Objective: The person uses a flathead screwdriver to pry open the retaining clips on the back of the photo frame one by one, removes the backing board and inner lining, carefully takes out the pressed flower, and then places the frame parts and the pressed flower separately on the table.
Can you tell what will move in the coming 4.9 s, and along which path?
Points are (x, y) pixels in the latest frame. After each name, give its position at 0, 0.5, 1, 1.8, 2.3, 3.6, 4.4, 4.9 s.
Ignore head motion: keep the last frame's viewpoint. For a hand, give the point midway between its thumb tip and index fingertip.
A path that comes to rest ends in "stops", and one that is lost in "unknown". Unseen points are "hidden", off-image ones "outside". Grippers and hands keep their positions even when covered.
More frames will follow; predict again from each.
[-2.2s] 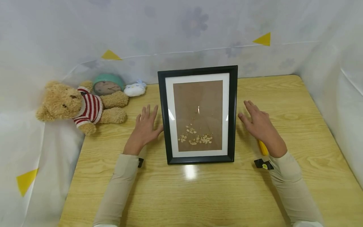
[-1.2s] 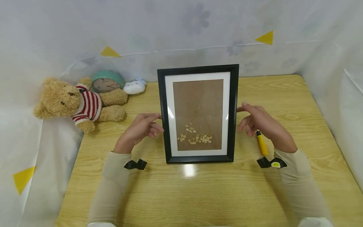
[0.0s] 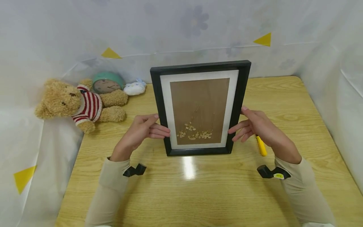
black photo frame: (200, 111) (201, 109) (204, 119) (200, 134) (198, 133) (199, 131) stops
yellow-handled flathead screwdriver: (260, 141) (260, 141) (260, 141) (260, 141) (260, 141) (260, 141) (257, 134) (207, 135)
left hand: (162, 114) (162, 114) (164, 119) (167, 124) (171, 132) (173, 129) (172, 143) (172, 144)
right hand: (241, 109) (242, 108) (239, 111) (231, 122) (228, 129) (234, 125) (258, 134) (217, 131)

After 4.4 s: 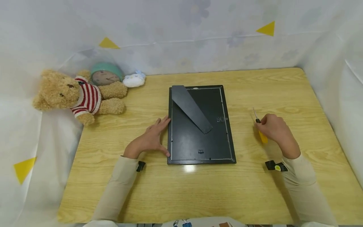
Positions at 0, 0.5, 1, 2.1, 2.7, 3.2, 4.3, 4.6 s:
yellow-handled flathead screwdriver: (260, 125) (210, 124) (185, 141) (185, 142) (184, 141) hidden hidden (171, 135)
right hand: (259, 127) (218, 125) (195, 142) (189, 143) (183, 139) (173, 139) (163, 138) (176, 134)

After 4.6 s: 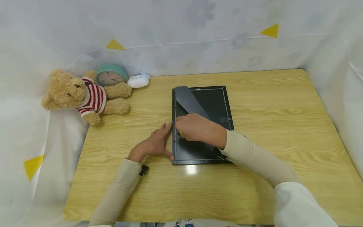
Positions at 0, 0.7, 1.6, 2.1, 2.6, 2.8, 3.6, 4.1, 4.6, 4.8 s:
black photo frame: (202, 124) (203, 124) (204, 125) (206, 132) (208, 139) (209, 143) stops
yellow-handled flathead screwdriver: (179, 132) (227, 116) (235, 116) (240, 122) (242, 129) (244, 131) (223, 122) (197, 125) (193, 125) (192, 125)
left hand: (176, 139) (174, 111) (176, 106) (177, 114) (177, 121) (178, 124) (176, 120) (179, 124) stops
right hand: (180, 134) (227, 118) (233, 119) (237, 125) (239, 130) (240, 132) (221, 123) (198, 126) (194, 126) (193, 126)

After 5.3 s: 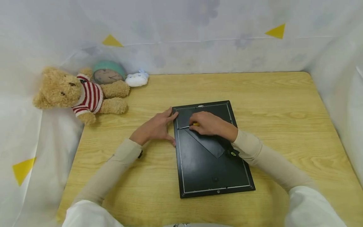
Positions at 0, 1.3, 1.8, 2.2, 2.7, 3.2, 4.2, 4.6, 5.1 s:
black photo frame: (209, 147) (211, 147) (210, 147) (210, 146) (210, 147) (211, 147) (211, 148) (220, 144) (227, 136)
yellow-handled flathead screwdriver: (192, 125) hidden hidden hidden hidden (223, 129) (247, 146) (251, 130) (247, 110)
left hand: (179, 128) (179, 134) (178, 128) (178, 128) (179, 128) (182, 116) (184, 111) (180, 121) (181, 135)
right hand: (191, 128) (168, 127) unknown

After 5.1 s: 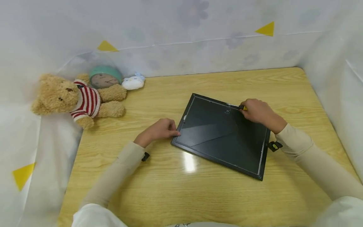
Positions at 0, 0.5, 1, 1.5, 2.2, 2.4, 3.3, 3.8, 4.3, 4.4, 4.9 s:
yellow-handled flathead screwdriver: (242, 107) (233, 99) (216, 117) (203, 132) (201, 132) (199, 132) hidden hidden (184, 133) (185, 131) (215, 117)
left hand: (179, 134) (189, 148) (191, 132) (189, 132) (188, 132) (188, 132) (192, 143) (192, 144) (190, 135) (189, 132) (190, 130)
right hand: (242, 109) (232, 101) (215, 117) (204, 133) (201, 135) (200, 134) (183, 133) (169, 134) (187, 129) (189, 127) (211, 123)

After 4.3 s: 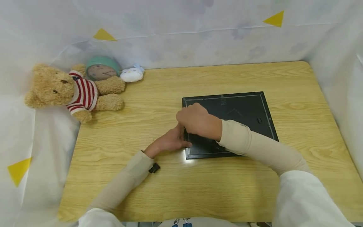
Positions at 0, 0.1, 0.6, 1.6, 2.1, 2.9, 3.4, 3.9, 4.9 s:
black photo frame: (229, 124) (229, 124) (229, 124) (229, 125) (226, 119) (222, 119) stops
yellow-handled flathead screwdriver: (185, 129) (186, 127) (218, 114) (250, 150) (258, 134) (254, 109) (255, 104) (217, 124) (210, 126)
left hand: (191, 131) (190, 128) (191, 126) (190, 100) (183, 111) (188, 131) stops
right hand: (187, 125) (189, 123) (213, 120) (246, 150) (255, 136) (251, 111) (250, 107) (218, 126) (212, 130)

